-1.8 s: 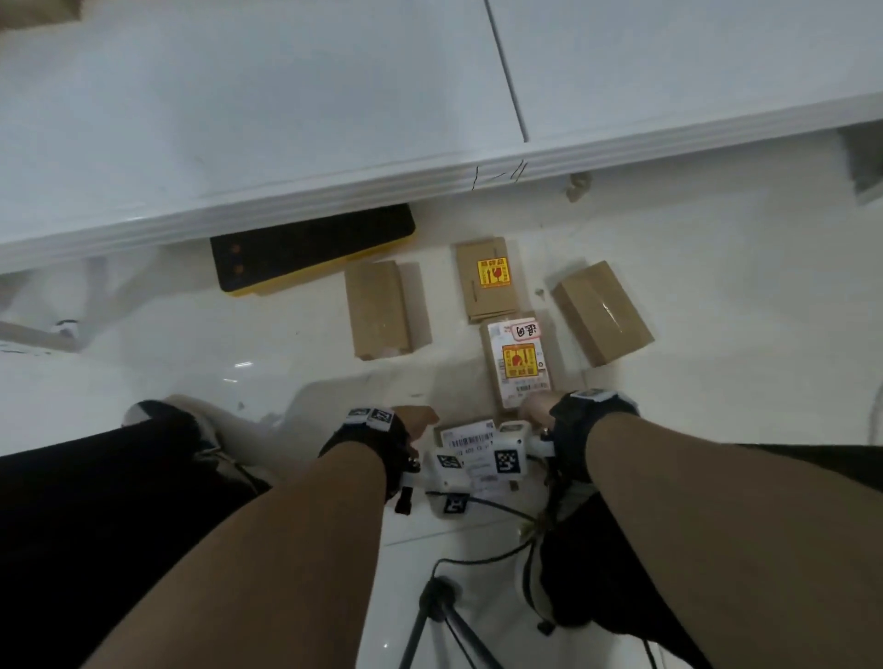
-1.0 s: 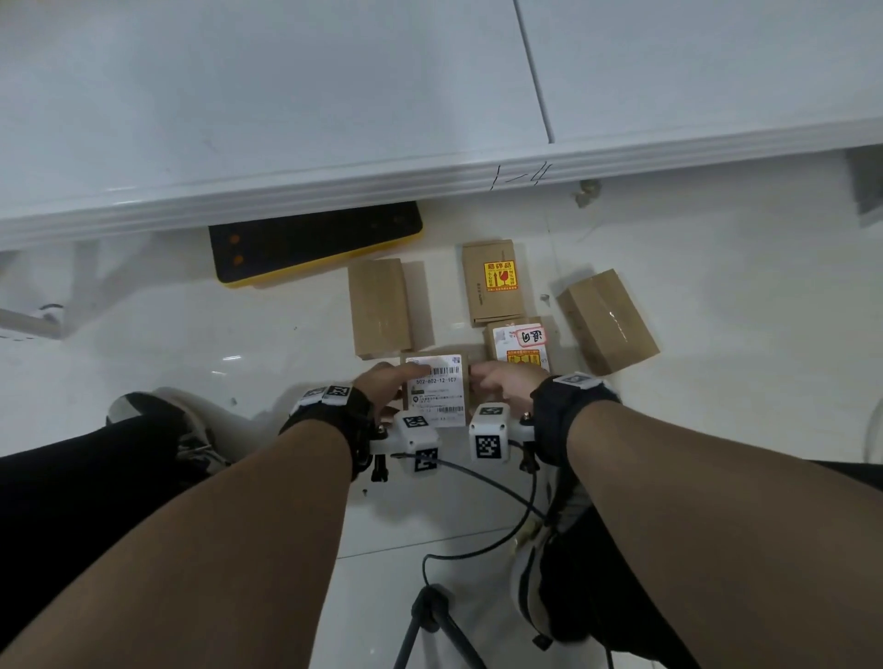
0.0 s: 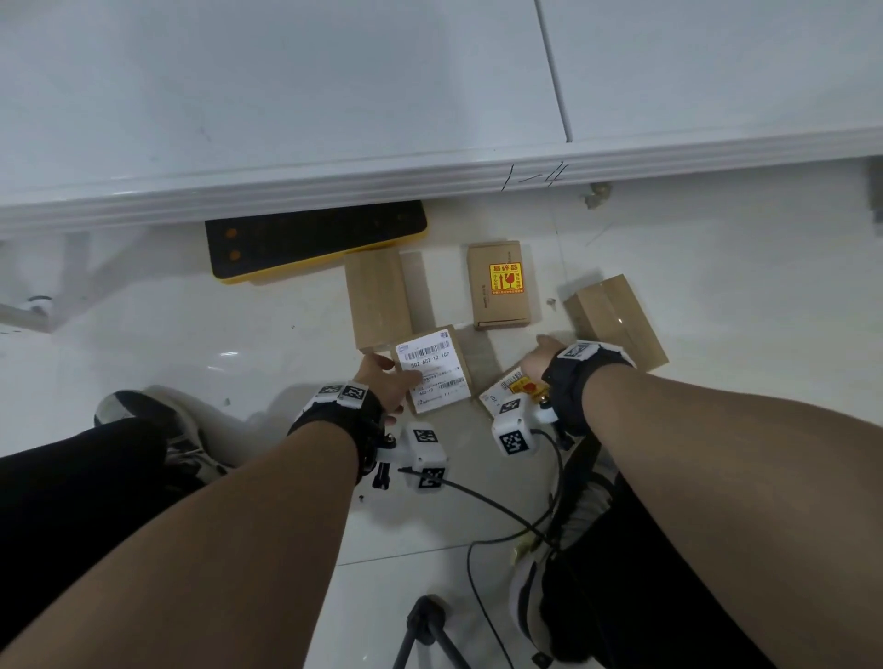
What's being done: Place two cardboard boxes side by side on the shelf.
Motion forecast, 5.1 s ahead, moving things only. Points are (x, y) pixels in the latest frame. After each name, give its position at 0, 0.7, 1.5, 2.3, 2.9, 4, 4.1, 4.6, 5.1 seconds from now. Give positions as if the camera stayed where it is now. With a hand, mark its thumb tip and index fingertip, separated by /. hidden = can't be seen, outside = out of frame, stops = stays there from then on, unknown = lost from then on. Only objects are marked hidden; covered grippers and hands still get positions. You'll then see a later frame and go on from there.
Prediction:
cardboard box with white label and handwriting: (378, 297) (369, 292) (311, 331) (335, 344) (378, 43) outside outside outside outside
cardboard box with white label, yellow and red stickers: (513, 389) (507, 378) (519, 367) (572, 333) outside outside outside outside outside
left hand: (417, 372)/(391, 367) (404, 305)/(391, 295) (353, 352)/(345, 340) (369, 354)/(371, 341) outside outside outside outside outside
right hand: (523, 363)/(532, 340) (520, 403)/(536, 398) (483, 407)/(544, 370) (529, 380)/(564, 383) (568, 15)/(655, 16) outside outside outside outside

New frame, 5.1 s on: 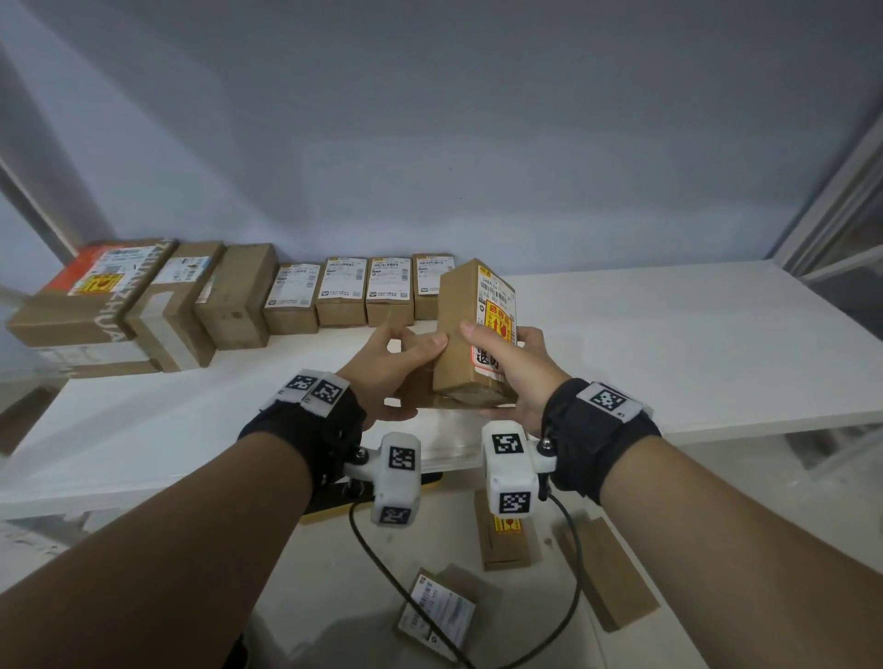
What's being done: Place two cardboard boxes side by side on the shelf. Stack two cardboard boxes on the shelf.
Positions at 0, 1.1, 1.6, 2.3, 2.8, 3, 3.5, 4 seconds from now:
cardboard box with white label and handwriting: (419, 370) (429, 387) (457, 385) (496, 327) (482, 291) (482, 289) (482, 276) (478, 278)
cardboard box with white label, yellow and red stickers: (476, 334) (526, 353) (515, 365) (548, 321) (523, 283) (519, 282) (523, 280) (525, 278)
left hand: (445, 335)/(423, 349) (411, 343)/(398, 345) (445, 353)/(430, 351) (489, 349)/(487, 332) (483, 301)/(480, 313) (482, 301)/(479, 312) (494, 313)/(487, 305) (518, 387)/(515, 393)
right hand: (461, 325)/(495, 332) (502, 354)/(546, 340) (511, 365)/(545, 349) (557, 340)/(563, 321) (537, 301)/(536, 300) (539, 295)/(538, 299) (542, 292)/(547, 280) (548, 392)/(541, 395)

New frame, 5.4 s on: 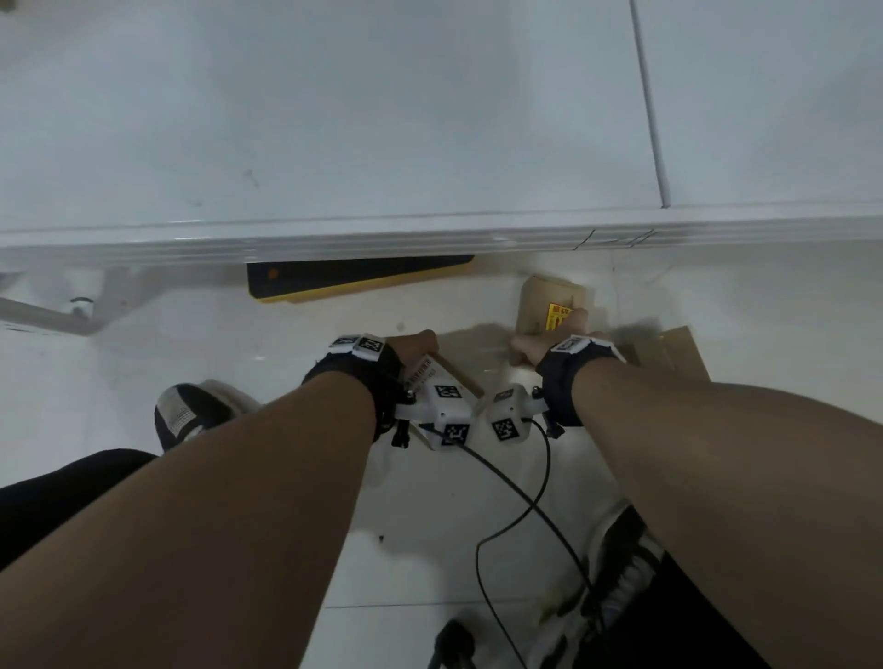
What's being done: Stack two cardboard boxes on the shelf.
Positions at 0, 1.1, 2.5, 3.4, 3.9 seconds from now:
squarish cardboard box with white shipping label: (439, 386) (580, 296) (771, 72) stops
small cardboard box with yellow fragile sticker: (550, 312) outside hidden outside outside

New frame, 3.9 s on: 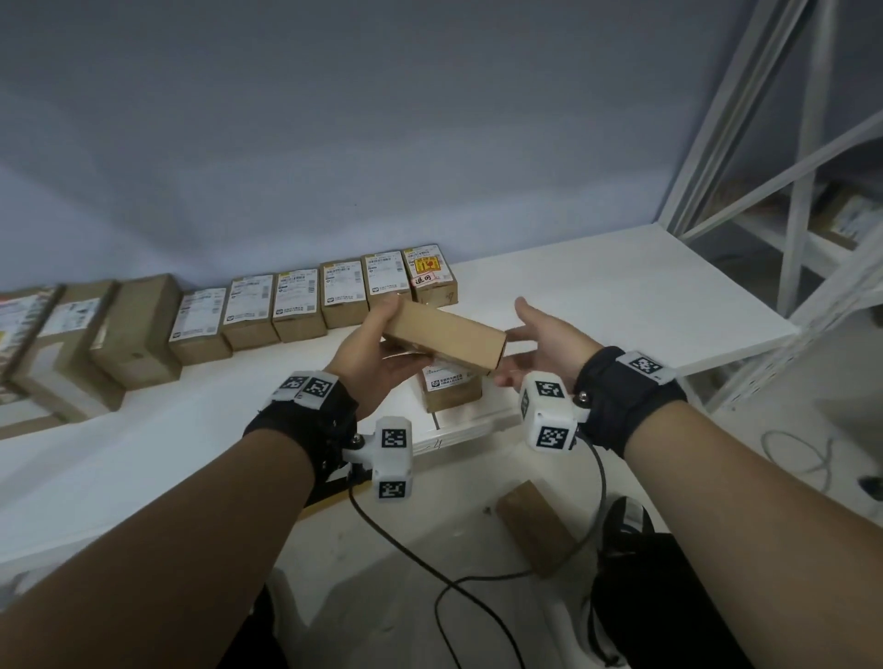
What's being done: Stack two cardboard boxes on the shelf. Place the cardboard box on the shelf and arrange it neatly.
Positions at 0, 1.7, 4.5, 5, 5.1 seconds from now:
squarish cardboard box with white shipping label: (450, 383) (491, 302) (463, 255) stops
small cardboard box with yellow fragile sticker: (444, 337) (537, 305) (508, 255) stops
left hand: (400, 297)/(408, 316) (490, 307)/(484, 278) (517, 481)/(514, 495) (505, 480)/(494, 502) (504, 477)/(488, 499)
right hand: (509, 306)/(498, 344) (559, 298)/(554, 304) unknown

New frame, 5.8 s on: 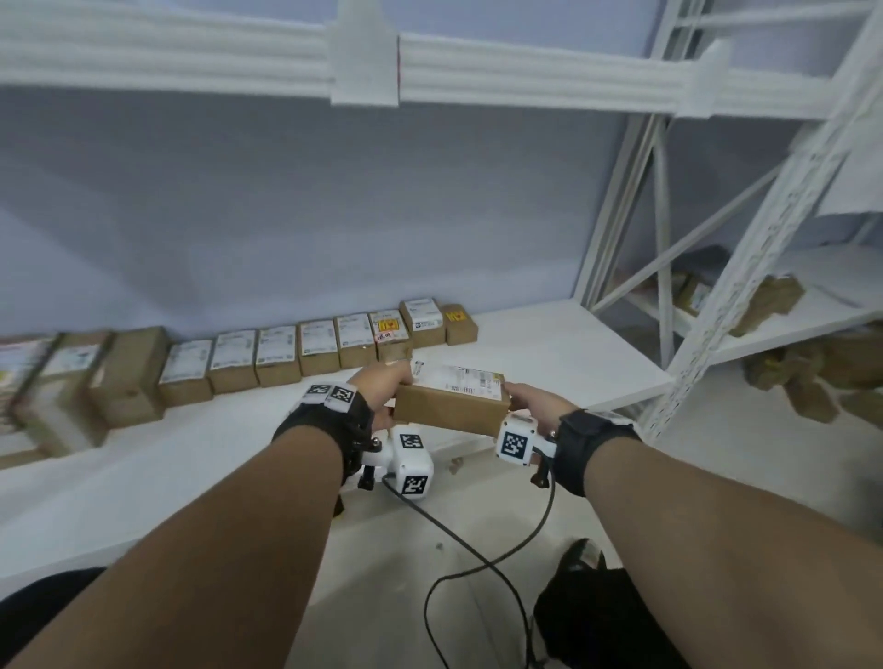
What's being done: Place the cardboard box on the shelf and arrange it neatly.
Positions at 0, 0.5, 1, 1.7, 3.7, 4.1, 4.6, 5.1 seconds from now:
long taped cardboard box with white label: (451, 397) (429, 347) (449, 330) (466, 330) (479, 313) stops
left hand: (411, 384)/(414, 383) (385, 329)/(392, 325) (419, 303)/(423, 303) (457, 334)/(459, 335) (236, 343)/(220, 345) (33, 382)/outside unknown
right hand: (497, 387)/(494, 412) (478, 318)/(487, 347) (494, 309)/(488, 324) (536, 310)/(535, 329) (349, 318)/(352, 320) (144, 349)/(144, 350) (107, 369)/(123, 371) (235, 358)/(240, 354)

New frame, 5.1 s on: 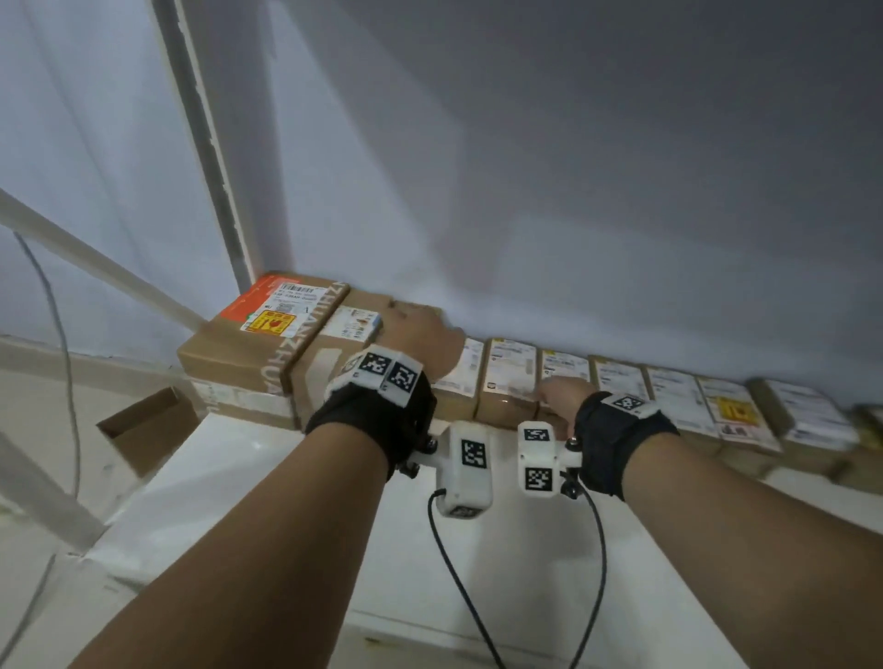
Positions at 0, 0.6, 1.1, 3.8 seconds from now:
left hand: (453, 331)/(440, 336) (495, 410)/(500, 392) (488, 400)/(489, 386) (787, 427)/(777, 410)
right hand: (533, 397)/(538, 392) (554, 398)/(555, 402) (557, 395)/(556, 391) outside

